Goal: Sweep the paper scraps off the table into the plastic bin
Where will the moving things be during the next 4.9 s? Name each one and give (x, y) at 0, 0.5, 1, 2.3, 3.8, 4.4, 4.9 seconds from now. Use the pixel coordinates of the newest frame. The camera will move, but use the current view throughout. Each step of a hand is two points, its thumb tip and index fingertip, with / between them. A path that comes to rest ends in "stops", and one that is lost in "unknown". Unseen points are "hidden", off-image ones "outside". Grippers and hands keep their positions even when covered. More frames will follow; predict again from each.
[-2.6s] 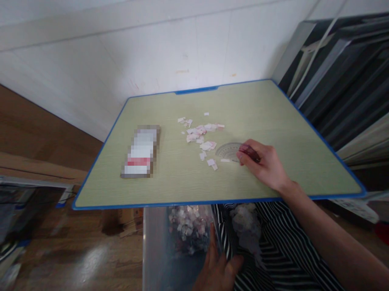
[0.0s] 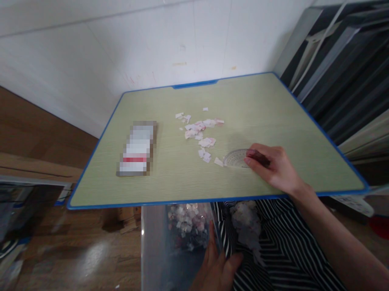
clear plastic protractor: (238, 158) (244, 155) (242, 157) (240, 167) (255, 183) (242, 160) (219, 169)
right hand: (242, 159)/(253, 166) (252, 155)/(259, 162) (249, 158)/(256, 165) (247, 167)/(255, 173) (259, 181)/(267, 186) (248, 161)/(254, 169) (226, 169)/(231, 175)

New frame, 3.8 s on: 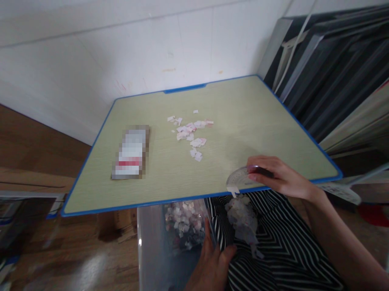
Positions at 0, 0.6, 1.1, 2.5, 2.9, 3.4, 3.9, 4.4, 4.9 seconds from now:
clear plastic protractor: (243, 178) (231, 157) (210, 167) (214, 161) (219, 162) (217, 161) (226, 160) (220, 158) (215, 167)
right hand: (246, 175)/(254, 180) (235, 158)/(242, 164) (217, 166)/(222, 171) (219, 161)/(227, 166) (225, 162)/(233, 167) (224, 161)/(231, 166) (232, 160)/(241, 166) (228, 157)/(236, 162) (222, 166)/(228, 171)

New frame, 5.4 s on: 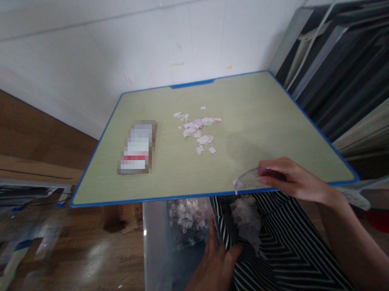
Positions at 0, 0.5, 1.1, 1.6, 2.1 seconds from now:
clear plastic protractor: (250, 179) (254, 179) (235, 154) (227, 147) (225, 159)
right hand: (255, 177)/(268, 184) (259, 176)/(273, 186) (241, 155)/(249, 162) (232, 148)/(240, 154) (232, 160)/(240, 166)

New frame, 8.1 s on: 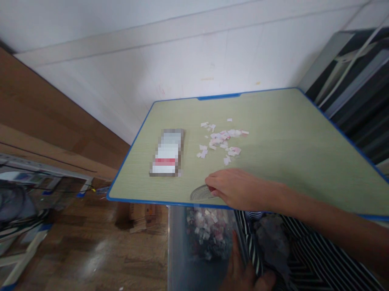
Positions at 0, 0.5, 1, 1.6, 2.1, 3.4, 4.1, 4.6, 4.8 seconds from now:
clear plastic protractor: (203, 193) (208, 198) (211, 144) (208, 121) (203, 144) (197, 177) (213, 195) (265, 195) (286, 193)
pile of paper scraps: (221, 141) (221, 141) (213, 144) (221, 140) hidden (222, 139) stops
left hand: (262, 288)/(268, 266) (260, 284)/(265, 264) (268, 288)/(268, 272) (264, 289)/(261, 251) unknown
right hand: (215, 190)/(214, 195) (221, 193)/(220, 199) (222, 143)/(221, 147) (218, 115)/(213, 119) (213, 138)/(211, 144) (207, 174)/(208, 177) (223, 189)/(224, 190) (284, 187)/(267, 191) (312, 191)/(287, 192)

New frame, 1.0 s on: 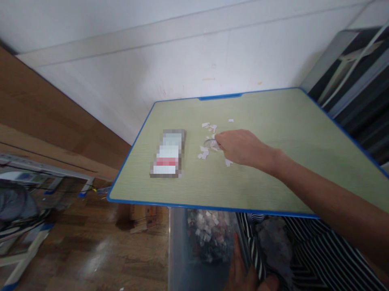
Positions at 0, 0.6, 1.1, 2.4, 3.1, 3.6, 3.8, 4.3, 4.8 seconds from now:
clear plastic protractor: (212, 145) (209, 122) (204, 145) (198, 178) (214, 197) (267, 197) (289, 195) (278, 176) (280, 202)
pile of paper scraps: (215, 145) (222, 141) hidden (223, 140) stops
left hand: outside/(270, 275) outside/(263, 254) unknown
right hand: (223, 144)/(222, 147) (220, 116)/(214, 119) (215, 138)/(212, 144) (209, 175)/(209, 178) (225, 191)/(225, 191) (287, 189)/(270, 193) (316, 194)/(290, 194) (293, 176)/(270, 163) (292, 200)/(267, 191)

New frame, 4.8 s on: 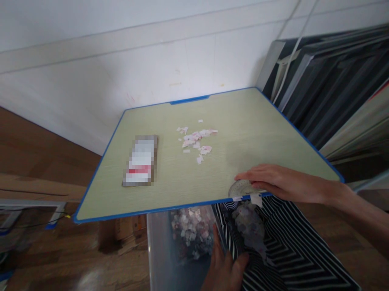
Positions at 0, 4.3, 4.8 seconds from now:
clear plastic protractor: (244, 188) (220, 159) (224, 150)
right hand: (252, 184)/(234, 180) (224, 156)/(216, 155) (227, 146)/(216, 147)

